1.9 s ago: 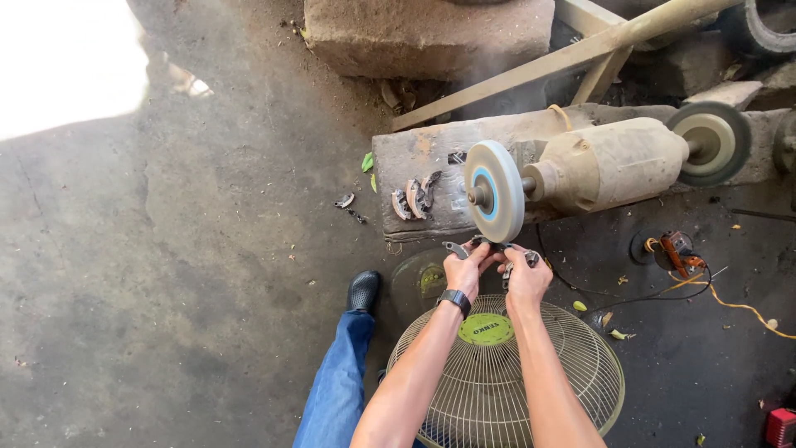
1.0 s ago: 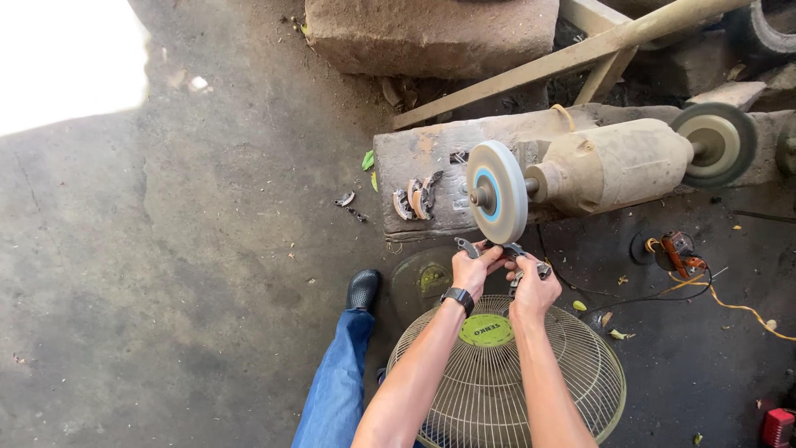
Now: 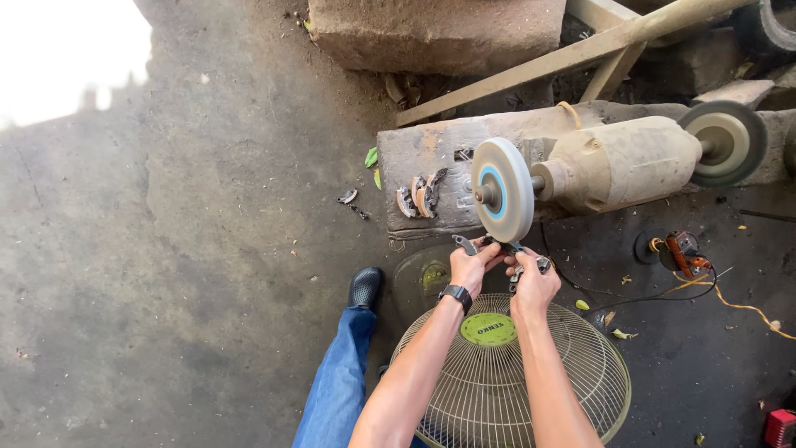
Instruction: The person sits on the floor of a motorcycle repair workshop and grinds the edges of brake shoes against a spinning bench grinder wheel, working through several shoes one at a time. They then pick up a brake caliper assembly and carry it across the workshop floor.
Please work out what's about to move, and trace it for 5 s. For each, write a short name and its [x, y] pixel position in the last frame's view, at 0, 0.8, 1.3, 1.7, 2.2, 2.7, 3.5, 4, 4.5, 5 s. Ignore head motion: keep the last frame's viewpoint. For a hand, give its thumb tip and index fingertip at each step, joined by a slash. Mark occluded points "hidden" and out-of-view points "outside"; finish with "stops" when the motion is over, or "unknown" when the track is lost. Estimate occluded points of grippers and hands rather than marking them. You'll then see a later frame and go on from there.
bunch of grey brake shoes: [505, 250] [500, 247] [468, 269] [487, 302] [472, 285] [497, 275] [506, 261] [510, 258] [519, 256] [518, 255]
left hand: [495, 244]/[492, 239] [492, 246]/[488, 238] [459, 274]/[461, 252] [483, 312]/[484, 296] [475, 301]/[465, 269] [493, 277]/[490, 260] [491, 253]/[494, 248] [501, 252]/[507, 247] [509, 251]/[514, 245] [508, 250]/[512, 243]
right hand: [520, 253]/[522, 246] [517, 246]/[516, 240] [506, 283]/[498, 282] [488, 315]/[482, 284] [554, 307]/[553, 304] [511, 280]/[506, 272] [515, 260]/[516, 255] [524, 260]/[526, 254] [533, 259]/[535, 252] [532, 256]/[538, 250]

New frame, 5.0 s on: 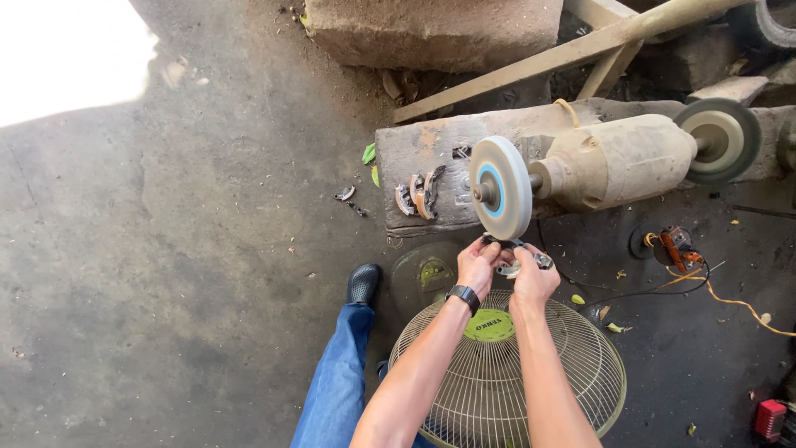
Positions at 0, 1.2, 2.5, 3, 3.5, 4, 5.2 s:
bunch of grey brake shoes: [507, 249] [511, 247] [517, 244] [456, 265] [489, 279] [490, 261] [503, 253]
left hand: [497, 243]/[502, 236] [502, 240]/[506, 233] [507, 243]/[508, 234] [449, 268]/[448, 246] [477, 283]/[472, 253] [472, 254]/[472, 249] [485, 241]/[483, 240]
right hand: [521, 249]/[527, 244] [523, 249]/[529, 243] [532, 243]/[538, 237] [493, 293]/[493, 280] [484, 287]/[483, 274] [492, 260]/[491, 252] [506, 248]/[509, 244]

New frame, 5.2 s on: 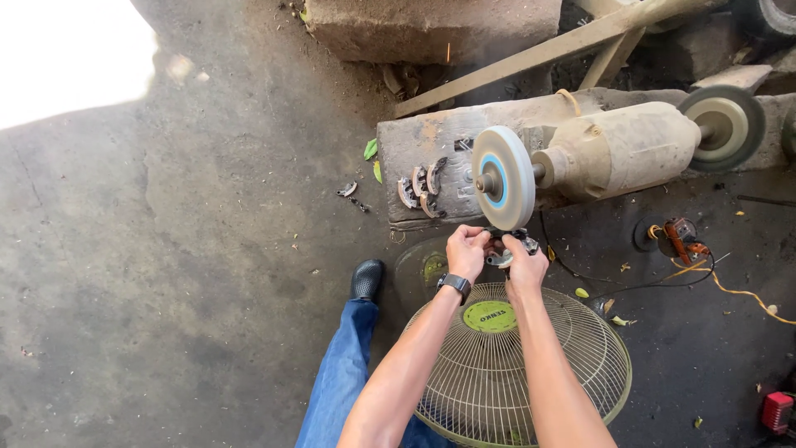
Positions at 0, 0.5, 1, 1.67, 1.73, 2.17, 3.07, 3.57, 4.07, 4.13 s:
bunch of grey brake shoes: [504, 243] [503, 242] [492, 255] [450, 282] [448, 284] [414, 291] [356, 352] [337, 321] [365, 409] [370, 426]
left hand: [486, 232]/[484, 231] [484, 236]/[482, 236] [474, 263]/[469, 258] [448, 259]/[466, 258] [446, 264]/[464, 261] [408, 273]/[420, 266] [353, 340]/[357, 333] [336, 313]/[341, 304] [362, 398]/[368, 385] [369, 412]/[374, 399]
right hand: [506, 237]/[509, 233] [506, 236]/[508, 232] [495, 252]/[490, 247] [570, 231]/[573, 219] [592, 218]/[604, 202] [647, 231]/[646, 220] [412, 334]/[417, 327] [407, 302]/[410, 297] [510, 444]/[503, 436] outside/[544, 436]

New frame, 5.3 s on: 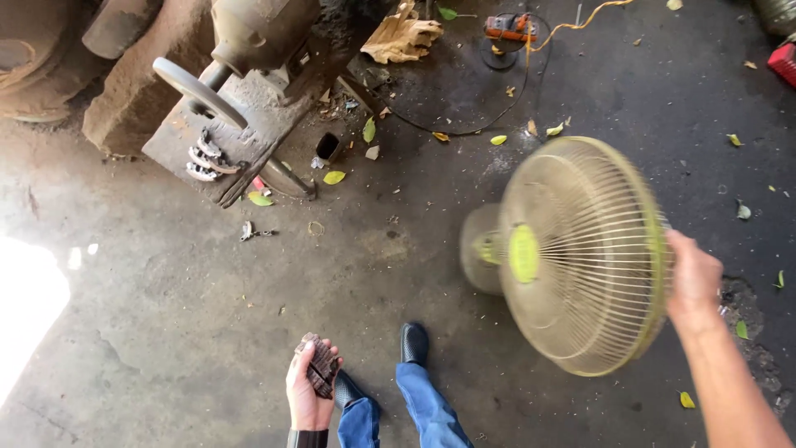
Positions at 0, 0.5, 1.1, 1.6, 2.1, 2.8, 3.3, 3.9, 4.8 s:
bunch of grey brake shoes: [320, 365] [300, 369] [201, 364] [176, 306] [160, 262] [164, 269] [157, 275] [160, 276] [146, 279]
green electric fan: [578, 255] [611, 267] [591, 246] stops
pair of brown-lined brake shoes: [209, 168] [209, 168] [209, 168] [209, 168] [197, 191] [184, 254] [182, 257] [187, 252] [176, 260]
pair of curved brake shoes: [205, 149] [205, 149] [205, 149] [205, 149] [205, 149] [205, 149] [225, 166] [222, 165] [175, 246]
left hand: [307, 347]/[314, 339] [288, 346]/[293, 337] [187, 349]/[199, 337] [166, 292]/[178, 284] [140, 259]/[155, 237] [134, 261]/[152, 242] [122, 268]/[142, 245] [126, 267]/[150, 244] [113, 274]/[133, 249]
right hand: [669, 236]/[657, 240] [680, 249]/[674, 252] [371, 279]/[369, 267] [187, 188]/[178, 162] [166, 214]/[154, 191] [130, 233]/[127, 221] [182, 199]/[188, 163] [177, 200]/[196, 164] [133, 270]/[134, 258]

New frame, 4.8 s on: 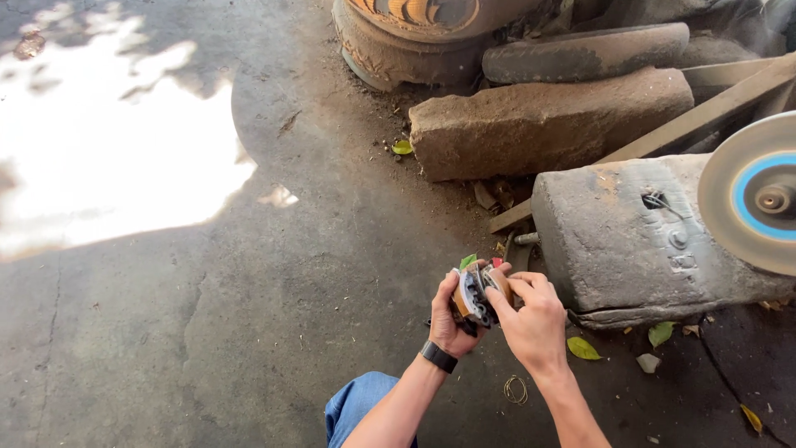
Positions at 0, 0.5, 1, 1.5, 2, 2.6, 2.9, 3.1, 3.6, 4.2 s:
bunch of grey brake shoes: [473, 305] [452, 282] [443, 292] [450, 303] [527, 347] hidden hidden hidden hidden hidden
pair of brown-lined brake shoes: [469, 296] [440, 281] [427, 297] [435, 307] [502, 351] hidden hidden hidden hidden hidden
pair of curved brake shoes: [496, 286] [463, 268] [457, 282] [466, 294] [558, 336] hidden hidden hidden hidden hidden
small worn brake shoe: [473, 290] [473, 290] [473, 290] [516, 337] [597, 424] hidden hidden hidden hidden hidden
left hand: [451, 270]/[486, 261] [421, 261]/[460, 247] [407, 275]/[451, 258] [412, 285]/[459, 269] [477, 320]/[536, 289] unknown
right hand: [490, 291]/[503, 278] [486, 276]/[480, 257] [462, 334]/[467, 327] [447, 317]/[451, 314] [558, 439]/[547, 432] unknown

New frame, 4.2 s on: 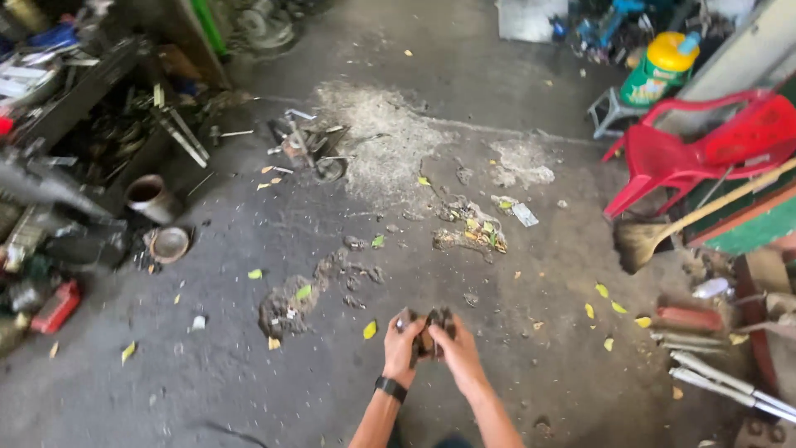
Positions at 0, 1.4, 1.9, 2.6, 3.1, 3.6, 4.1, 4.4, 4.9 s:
bunch of grey brake shoes: [427, 335] [479, 76] [485, 41] [470, 34] [455, 16] [440, 16] [444, 15] [444, 20] [447, 28]
left hand: [419, 322]/[409, 311] [478, 67]/[472, 71] [483, 33]/[477, 40] [468, 27]/[460, 34] [452, 9]/[445, 16] [437, 10]/[434, 16] [437, 7]/[438, 14] [436, 14]/[440, 19] [438, 21]/[444, 27]
right hand: [433, 326]/[432, 320] [486, 68]/[484, 74] [490, 32]/[487, 38] [473, 26]/[470, 32] [457, 7]/[454, 13] [441, 11]/[440, 15] [445, 9]/[445, 14] [446, 13]/[447, 19] [451, 20]/[450, 26]

